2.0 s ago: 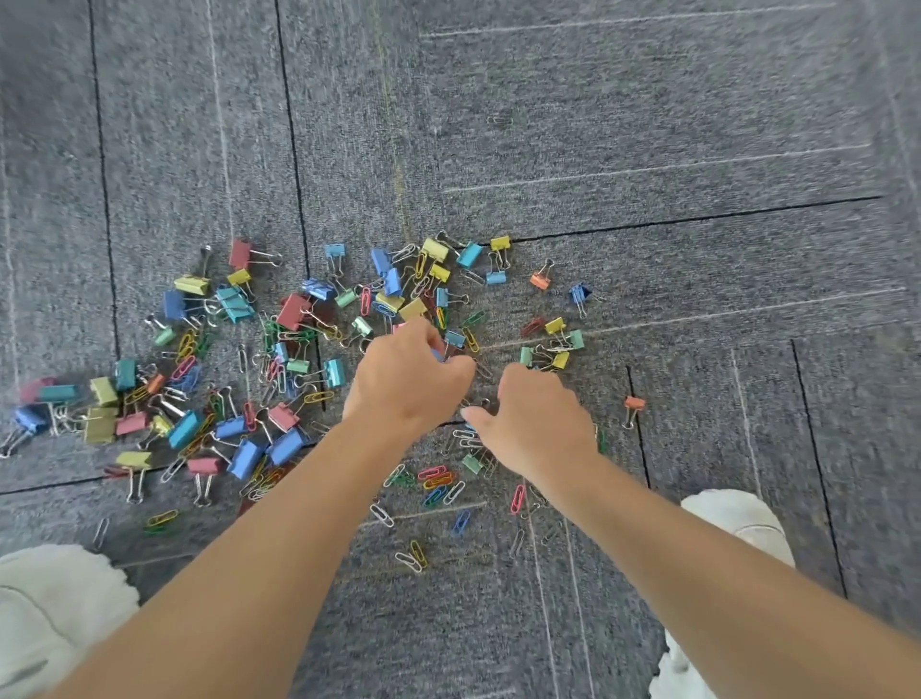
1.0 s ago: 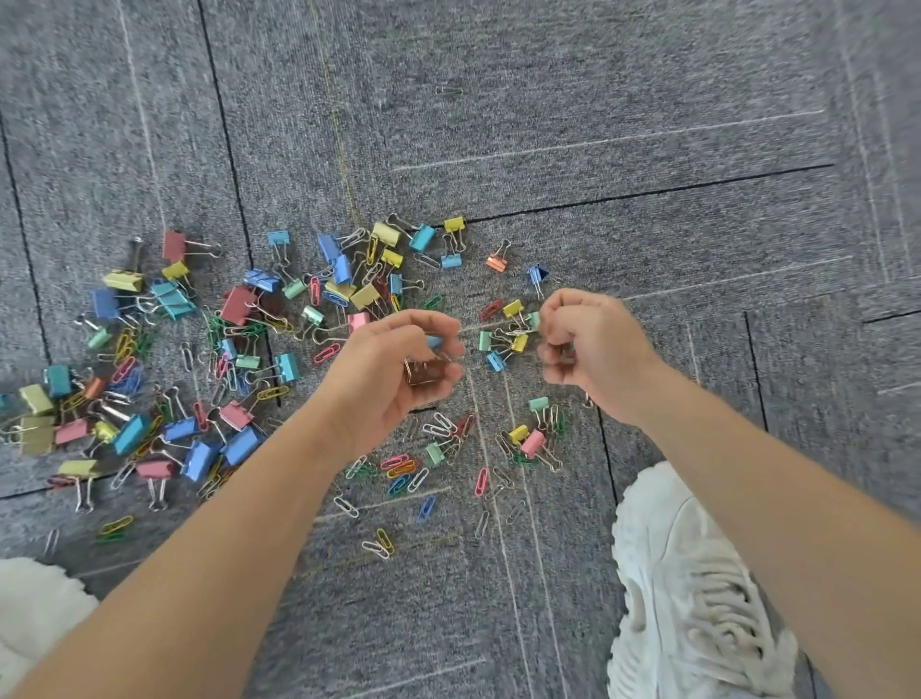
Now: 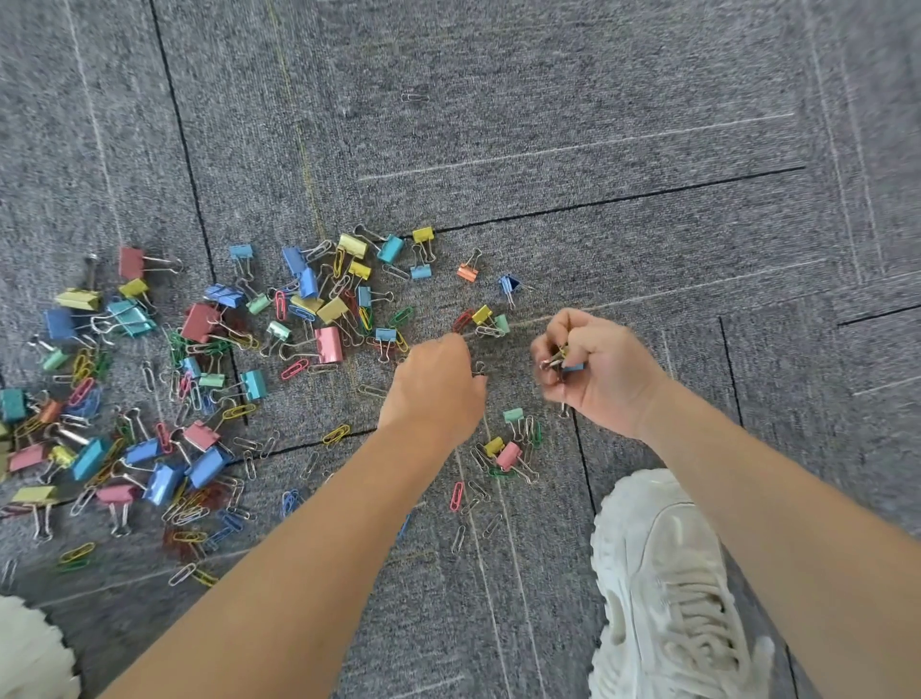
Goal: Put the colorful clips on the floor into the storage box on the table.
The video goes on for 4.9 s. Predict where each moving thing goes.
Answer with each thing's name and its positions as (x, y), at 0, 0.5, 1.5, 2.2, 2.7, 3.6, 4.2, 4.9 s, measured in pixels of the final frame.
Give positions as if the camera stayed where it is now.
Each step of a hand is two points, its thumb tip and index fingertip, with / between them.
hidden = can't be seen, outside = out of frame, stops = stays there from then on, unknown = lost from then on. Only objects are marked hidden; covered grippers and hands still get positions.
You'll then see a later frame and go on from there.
handful of small binder clips: hidden hidden (399, 355) (410, 371) (428, 375) (442, 347) hidden hidden
handful of small colorful binder clips: (563, 362) (545, 341) hidden hidden (547, 341) (521, 351) (543, 293) (642, 375)
left hand: (481, 367)/(460, 360) (482, 376)/(467, 364) (405, 328)/(422, 326) (421, 308)/(414, 341) (431, 302)/(430, 346) (496, 329)/(500, 332) (490, 264)/(457, 253) (473, 351)/(511, 359)
right hand: (569, 374)/(568, 345) (535, 300)/(531, 308) (489, 337)/(501, 342) (483, 325)/(502, 320) (525, 338)/(532, 332) (528, 320)/(513, 330) (516, 292)/(535, 282) (615, 314)/(634, 362)

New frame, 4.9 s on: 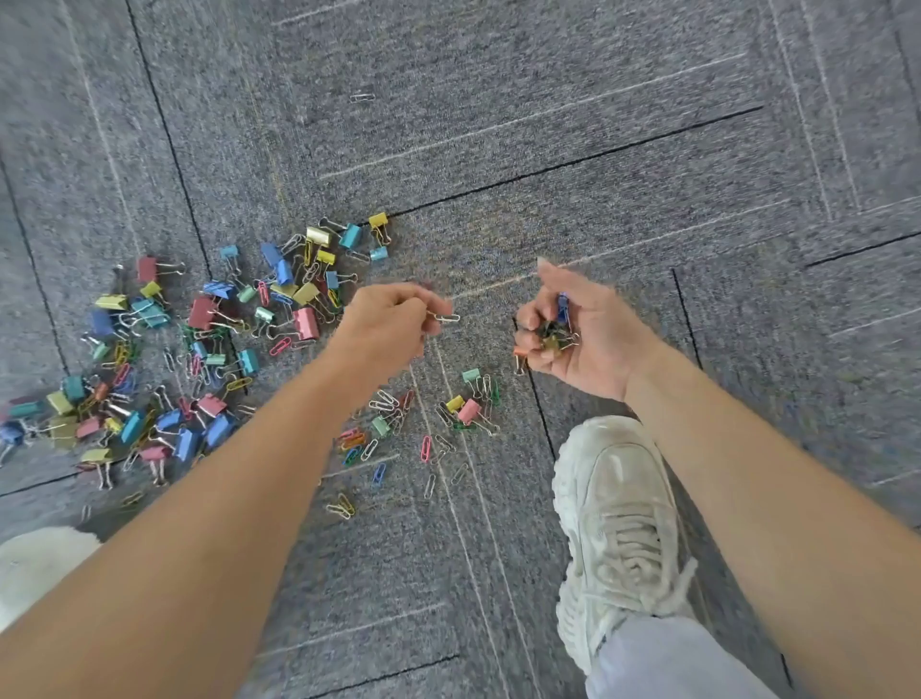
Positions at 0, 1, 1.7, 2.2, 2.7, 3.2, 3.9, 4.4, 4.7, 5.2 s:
handful of small binder clips: hidden hidden hidden hidden (411, 389) (383, 386) hidden hidden hidden hidden
handful of small colorful binder clips: (557, 326) (547, 335) (538, 395) (529, 391) (522, 387) (483, 366) hidden hidden hidden hidden
left hand: (414, 318)/(444, 321) (485, 359)/(460, 386) (425, 397)/(438, 395) (467, 411)/(467, 389) (421, 391)/(413, 399) (388, 369)/(410, 349) unknown
right hand: (529, 273)/(546, 314) (544, 336)/(557, 322) (520, 396)/(523, 375) (460, 413)/(479, 400) (498, 367)/(507, 381) (459, 331)/(460, 358) unknown

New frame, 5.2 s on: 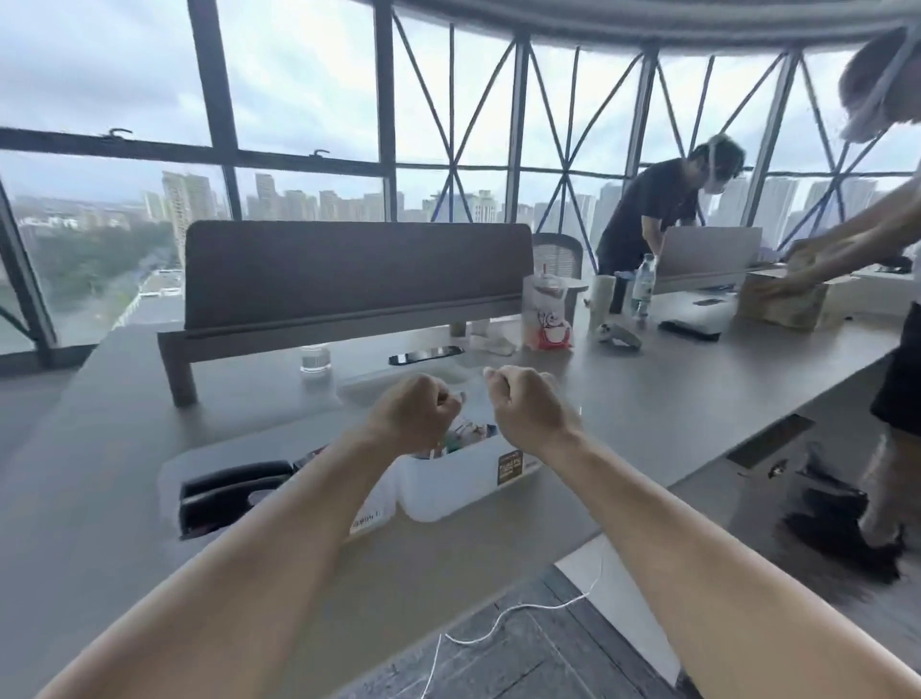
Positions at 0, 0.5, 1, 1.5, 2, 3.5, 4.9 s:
left hand: (457, 393)/(432, 420) (442, 401)/(456, 410) (743, 614)/(752, 620) outside outside outside outside
right hand: (493, 370)/(494, 403) (493, 374)/(480, 382) outside/(908, 680) unknown

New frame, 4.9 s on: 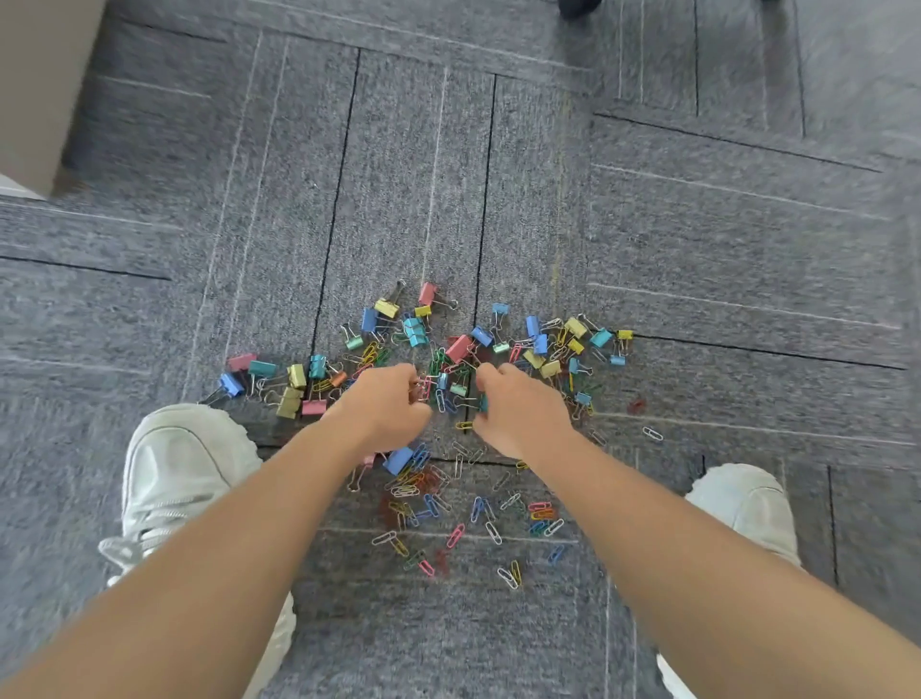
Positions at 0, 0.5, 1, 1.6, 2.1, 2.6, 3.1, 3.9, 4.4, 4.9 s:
handful of pink, blue and yellow binder clips: hidden hidden hidden (438, 332) hidden hidden hidden (425, 348) (439, 325) (454, 302)
handful of teal, blue and yellow binder clips: hidden (541, 421) (549, 420) (560, 418) (565, 384) (569, 352) (573, 324) (585, 346) (601, 333) (572, 328)
left hand: (419, 401)/(411, 403) (443, 362)/(431, 358) (439, 369)/(427, 374) (449, 336)/(454, 341) (501, 337)/(471, 334) (470, 378)/(449, 363) (460, 400)/(446, 367) (448, 370)/(422, 368) (471, 350)/(424, 334) (471, 323)/(467, 319)
right hand: (475, 409)/(482, 384) (540, 403)/(523, 406) (455, 370)/(482, 374) (551, 419)/(545, 404) (576, 316)/(568, 343) (537, 343)/(552, 344) (544, 319)/(560, 309) (568, 329)/(544, 315) (580, 306)/(579, 314) (551, 323)/(540, 314)

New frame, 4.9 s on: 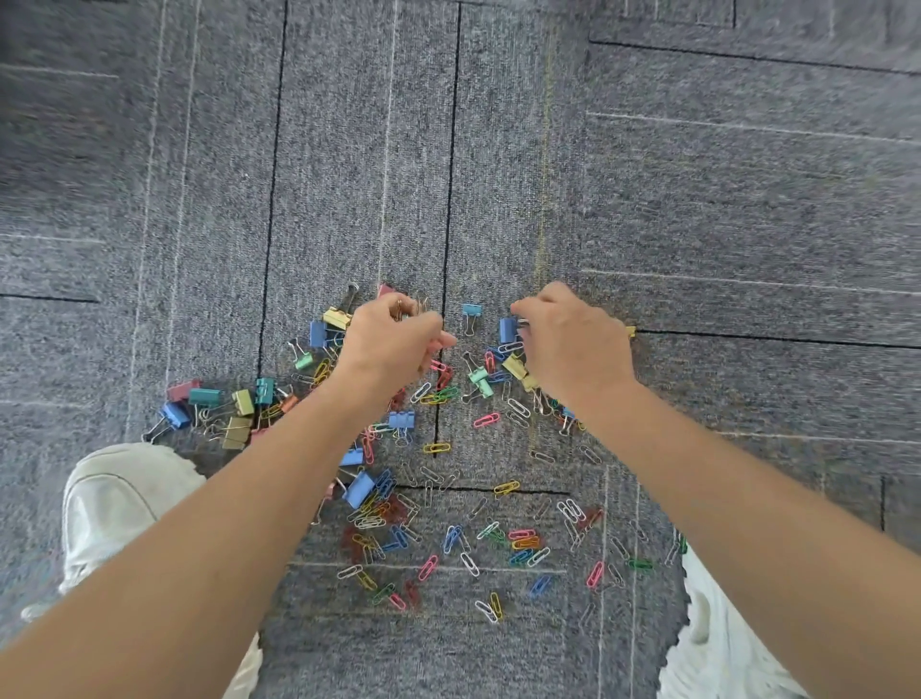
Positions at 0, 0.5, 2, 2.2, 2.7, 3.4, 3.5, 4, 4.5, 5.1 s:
handful of pink, blue and yellow binder clips: (407, 313) (438, 337) hidden hidden (496, 364) (501, 342) (503, 342) (493, 337) (482, 345) hidden
handful of teal, blue and yellow binder clips: (552, 337) (524, 329) (573, 319) (563, 321) (595, 336) (642, 357) (639, 355) (655, 362) (621, 345) hidden
left hand: (430, 335)/(423, 332) (444, 330)/(451, 295) (525, 369)/(505, 341) (502, 376)/(507, 359) (508, 367)/(501, 369) (513, 347)/(528, 318) (514, 346)/(528, 319) (510, 349)/(522, 318) (497, 317)/(504, 313) unknown
right hand: (532, 325)/(520, 313) (523, 329)/(531, 318) (573, 317)/(548, 309) (590, 313)/(558, 313) (589, 340)/(601, 325) (622, 359)/(626, 363) (616, 354)/(622, 361) (638, 332)/(642, 336) (615, 303)/(609, 304) unknown

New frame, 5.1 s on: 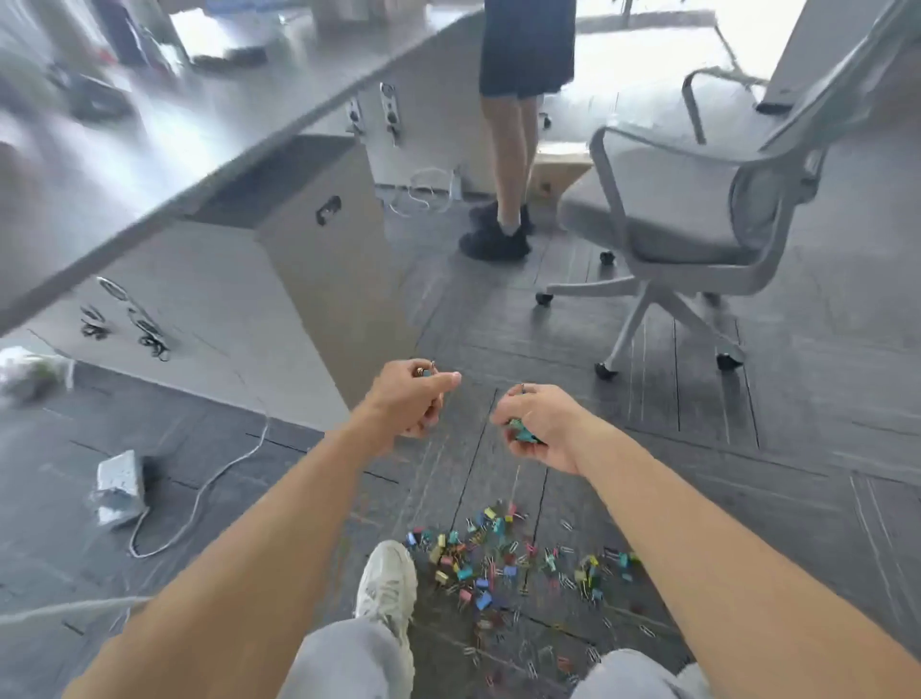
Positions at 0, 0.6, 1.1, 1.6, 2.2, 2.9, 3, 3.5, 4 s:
handful of pink, blue and yellow binder clips: (426, 375) outside outside hidden hidden hidden hidden hidden hidden
handful of teal, blue and yellow binder clips: (522, 431) outside hidden hidden hidden hidden hidden hidden hidden
right hand: (491, 423)/(507, 407) outside outside outside outside (674, 547)/(671, 545) (661, 548)/(657, 547) (638, 553)/(635, 553) (641, 560)/(639, 551)

